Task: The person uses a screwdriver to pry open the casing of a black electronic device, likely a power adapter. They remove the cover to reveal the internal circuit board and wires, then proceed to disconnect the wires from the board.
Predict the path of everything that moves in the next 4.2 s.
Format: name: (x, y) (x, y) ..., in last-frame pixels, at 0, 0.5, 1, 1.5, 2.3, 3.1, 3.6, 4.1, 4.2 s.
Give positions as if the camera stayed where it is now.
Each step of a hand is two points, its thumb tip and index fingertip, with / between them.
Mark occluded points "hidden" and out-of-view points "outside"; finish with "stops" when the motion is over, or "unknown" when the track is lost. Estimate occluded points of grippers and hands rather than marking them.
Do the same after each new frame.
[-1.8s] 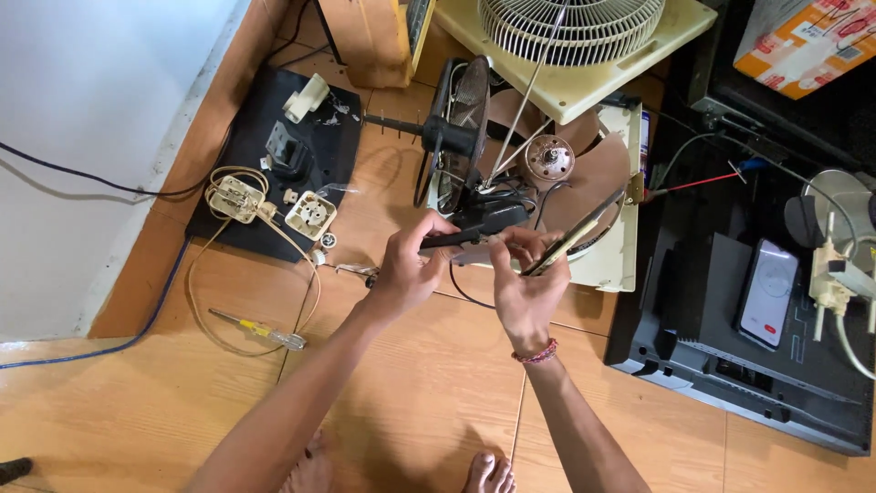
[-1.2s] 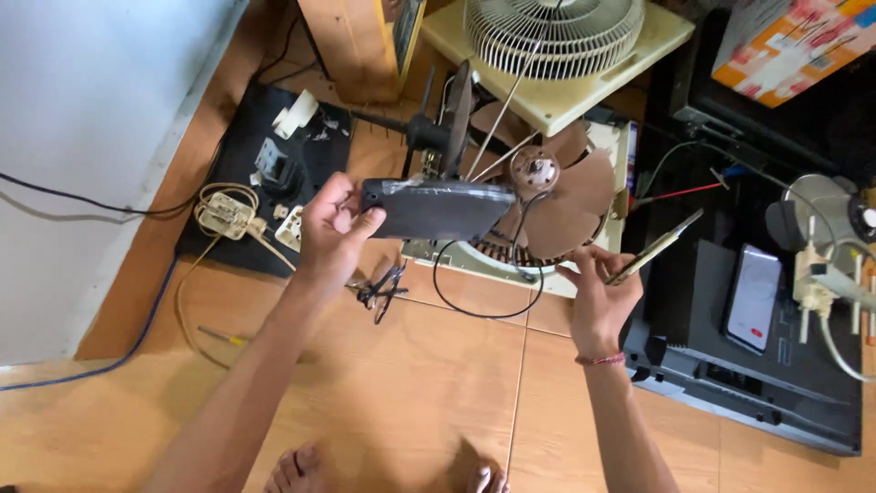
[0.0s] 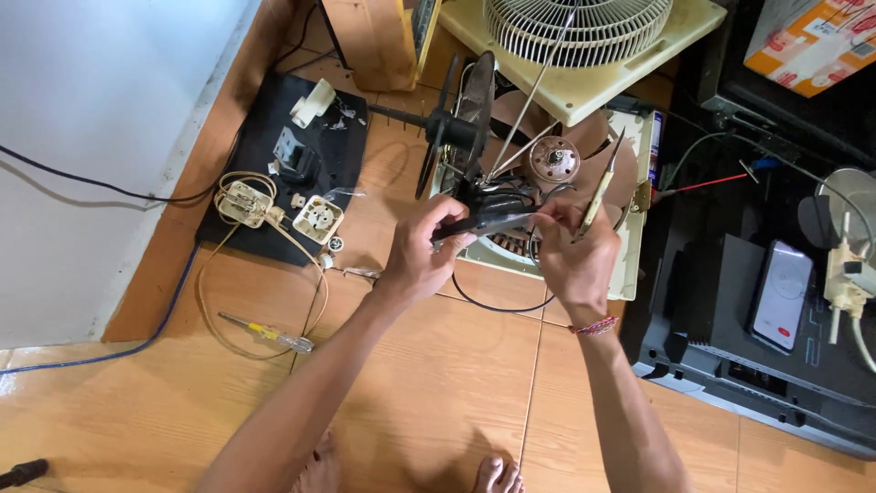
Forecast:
black TV antenna with circuit-board base: (483, 207) (449, 166) (447, 163) (445, 168) (449, 175) (445, 187) (447, 198) stops
black plastic cover: (486, 225) (456, 184) (455, 185) (456, 189) (455, 198) (448, 212) (449, 216) (443, 222) (444, 222)
cream utility knife: (598, 196) (622, 227) (448, 240) (453, 246) (592, 206) (593, 187) (545, 197) (586, 192) (576, 196)
scrap of clear tape: (517, 216) (549, 241) (427, 245) (425, 243) (420, 318) stops
left hand: (477, 228)/(469, 226) (416, 201)/(400, 187) (410, 200)/(396, 191) (413, 204)/(401, 189) (407, 208)/(397, 196) (412, 200)/(404, 192) (436, 214)/(419, 214) (428, 219)/(410, 225) (427, 219)/(409, 226)
right hand: (539, 212)/(551, 218) (549, 244)/(563, 253) (423, 265)/(437, 262) (425, 263)/(446, 277) (505, 189)/(531, 186) (523, 196)/(553, 213) (517, 204)/(526, 224) (529, 205)/(536, 220) (522, 211)/(536, 230)

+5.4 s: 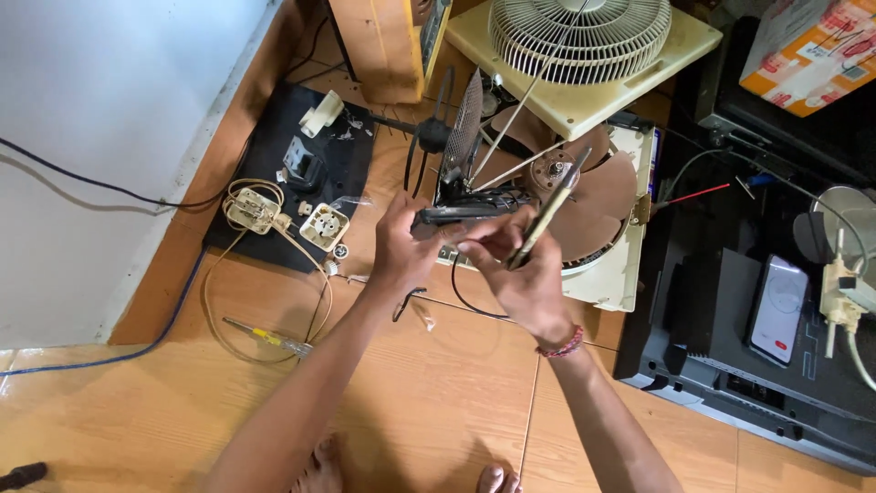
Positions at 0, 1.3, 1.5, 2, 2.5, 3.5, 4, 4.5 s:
black TV antenna with circuit-board base: (468, 200) (471, 222) (473, 226) (468, 233) (464, 236) (499, 221) (505, 200) (470, 196)
black plastic cover: (465, 216) (466, 241) (468, 246) (461, 253) (458, 259) (480, 257) (509, 261) (525, 277)
cream utility knife: (550, 210) (564, 224) (565, 226) (563, 234) (557, 235) (604, 229) (650, 237) (665, 242)
left hand: (466, 225)/(436, 223) (470, 250)/(453, 240) (435, 256)/(447, 239) (441, 242)/(421, 217) (450, 224)/(443, 230) (488, 202)/(466, 217) (474, 174)/(490, 214) (437, 169)/(468, 209)
right hand: (461, 244)/(507, 246) (506, 230)/(521, 234) (490, 239)/(514, 232) (497, 244)/(514, 240) (497, 251)/(519, 251) (542, 232)/(560, 244) (540, 240)/(591, 253) (567, 238)/(602, 257)

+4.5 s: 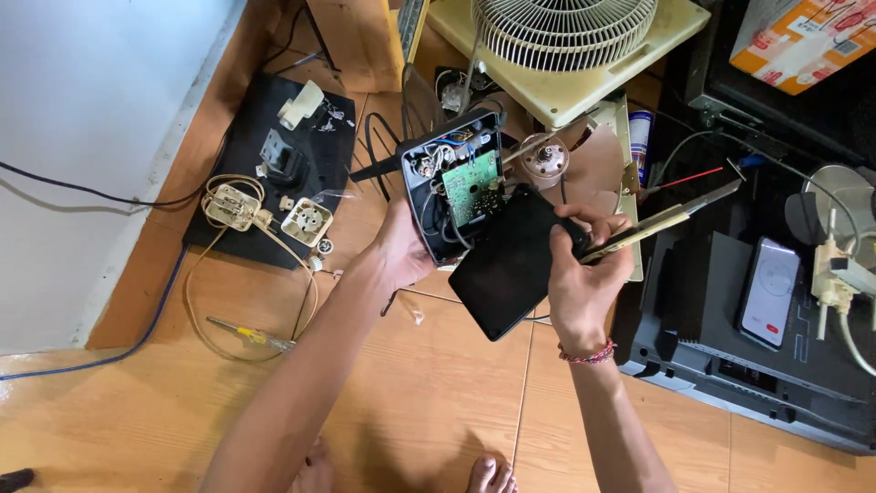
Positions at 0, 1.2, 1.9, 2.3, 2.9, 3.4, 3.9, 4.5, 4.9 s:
black TV antenna with circuit-board base: (458, 185) (438, 190) (437, 191) (418, 190) (363, 194) (354, 198) (354, 194) (341, 191) (352, 177)
black plastic cover: (515, 264) (529, 260) (546, 256) (556, 251) (573, 212) (574, 195) (593, 196) stops
cream utility knife: (654, 225) (661, 221) (670, 225) (666, 223) (668, 237) (625, 237) (557, 211) (584, 220) (613, 217)
left hand: (425, 158)/(457, 198) (388, 162)/(431, 190) (373, 165)/(417, 184) (384, 172)/(406, 175) (350, 176)/(360, 194) (339, 180)/(345, 194) (333, 184)/(349, 196) (312, 173)/(356, 203) (328, 159)/(361, 206)
right hand: (556, 224)/(592, 242) (589, 207)/(610, 241) (605, 213)/(623, 240) (611, 214)/(625, 234) (627, 211)/(624, 232) (585, 228)/(591, 248) (504, 240)/(528, 217) (523, 246)/(561, 235) (545, 226)/(580, 226)

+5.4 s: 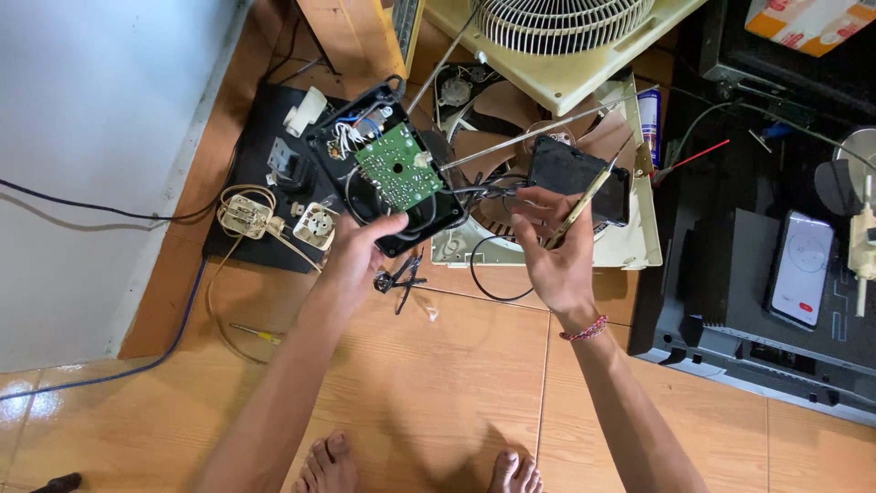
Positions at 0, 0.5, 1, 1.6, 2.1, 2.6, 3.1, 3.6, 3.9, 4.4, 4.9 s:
black TV antenna with circuit-board base: (387, 168) (436, 206) (441, 217) (448, 228) (444, 227) (444, 224) (446, 237) (445, 225) stops
cream utility knife: (589, 196) (588, 193) (575, 173) (576, 167) (566, 170) (570, 166) (543, 175) (561, 186) (531, 180) (535, 167) (533, 167)
left hand: (404, 221)/(385, 207) (435, 257)/(425, 234) (439, 265)/(430, 240) (440, 269)/(434, 246) (437, 272)/(435, 252) (436, 274)/(434, 249) (446, 274)/(442, 250) (446, 268)/(437, 239) stops
right hand: (516, 218)/(545, 215) (506, 211)/(539, 211) (509, 182)/(535, 188) (497, 173)/(538, 185) (482, 198)/(533, 191) (483, 187)/(532, 188) (470, 202)/(504, 207) (468, 204)/(514, 207) (447, 205)/(493, 207) (460, 192)/(498, 200) (460, 188)/(500, 191)

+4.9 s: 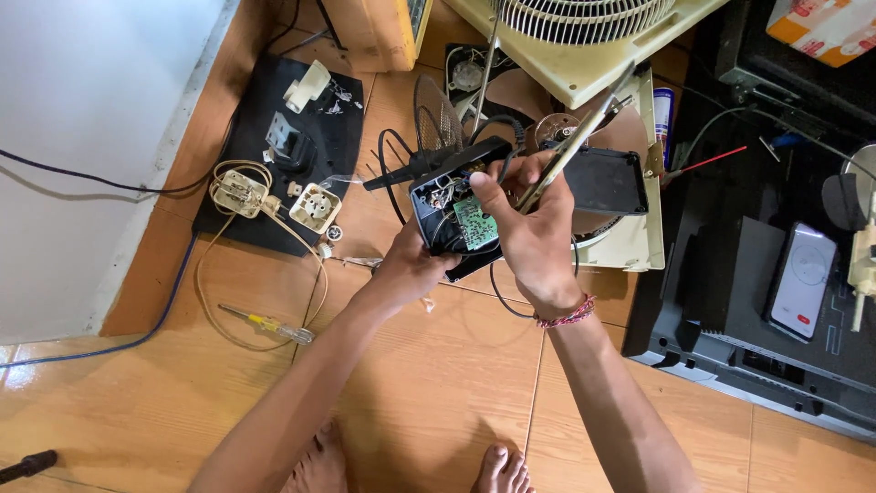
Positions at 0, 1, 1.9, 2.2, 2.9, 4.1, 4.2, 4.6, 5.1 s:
black TV antenna with circuit-board base: (460, 214) (463, 213) (465, 196) (449, 172) (469, 211) (427, 208) (422, 212) (402, 217) (381, 223)
cream utility knife: (564, 160) (581, 150) (597, 161) (628, 167) (609, 177) (471, 195) (460, 201) (448, 192) (427, 193)
left hand: (462, 258)/(451, 224) (461, 262)/(450, 230) (452, 235)/(443, 211) (433, 213)/(415, 173) (427, 240)/(432, 184) (414, 239)/(442, 211) (402, 246)/(436, 214) (384, 243)/(378, 238) (366, 263)/(366, 258)
right hand: (484, 178)/(527, 183) (500, 180)/(538, 179) (516, 179)/(555, 185) (547, 180)/(584, 190) (516, 195)/(557, 199) (431, 236)/(447, 211) (427, 239)/(445, 218) (420, 228)/(431, 204) (403, 232)/(416, 207)

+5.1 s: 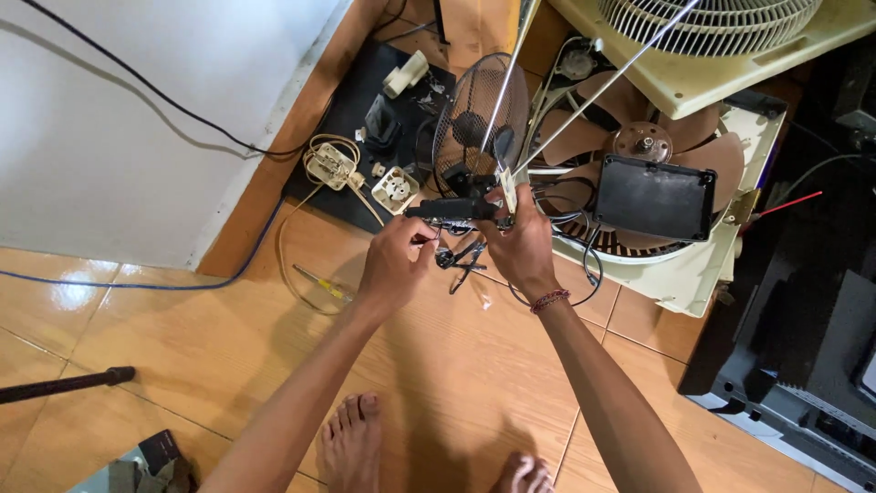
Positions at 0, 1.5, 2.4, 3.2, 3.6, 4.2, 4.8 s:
black TV antenna with circuit-board base: (456, 210) (445, 210) (458, 203) (475, 195) (478, 198) (476, 216) (476, 216)
cream utility knife: (506, 186) (466, 176) (505, 166) (511, 159) (526, 161) (565, 224) (574, 220)
left hand: (436, 247)/(436, 242) (431, 244)/(431, 250) (449, 245)/(440, 239) (476, 321)/(462, 330) (432, 257)/(433, 263) (492, 255)/(490, 258) (508, 260)/(504, 265)
right hand: (476, 222)/(494, 199) (443, 224)/(463, 192) (449, 216)/(490, 195) (466, 206)/(497, 179) (462, 214)/(507, 186) (496, 248)/(541, 246) (513, 267)/(548, 257)

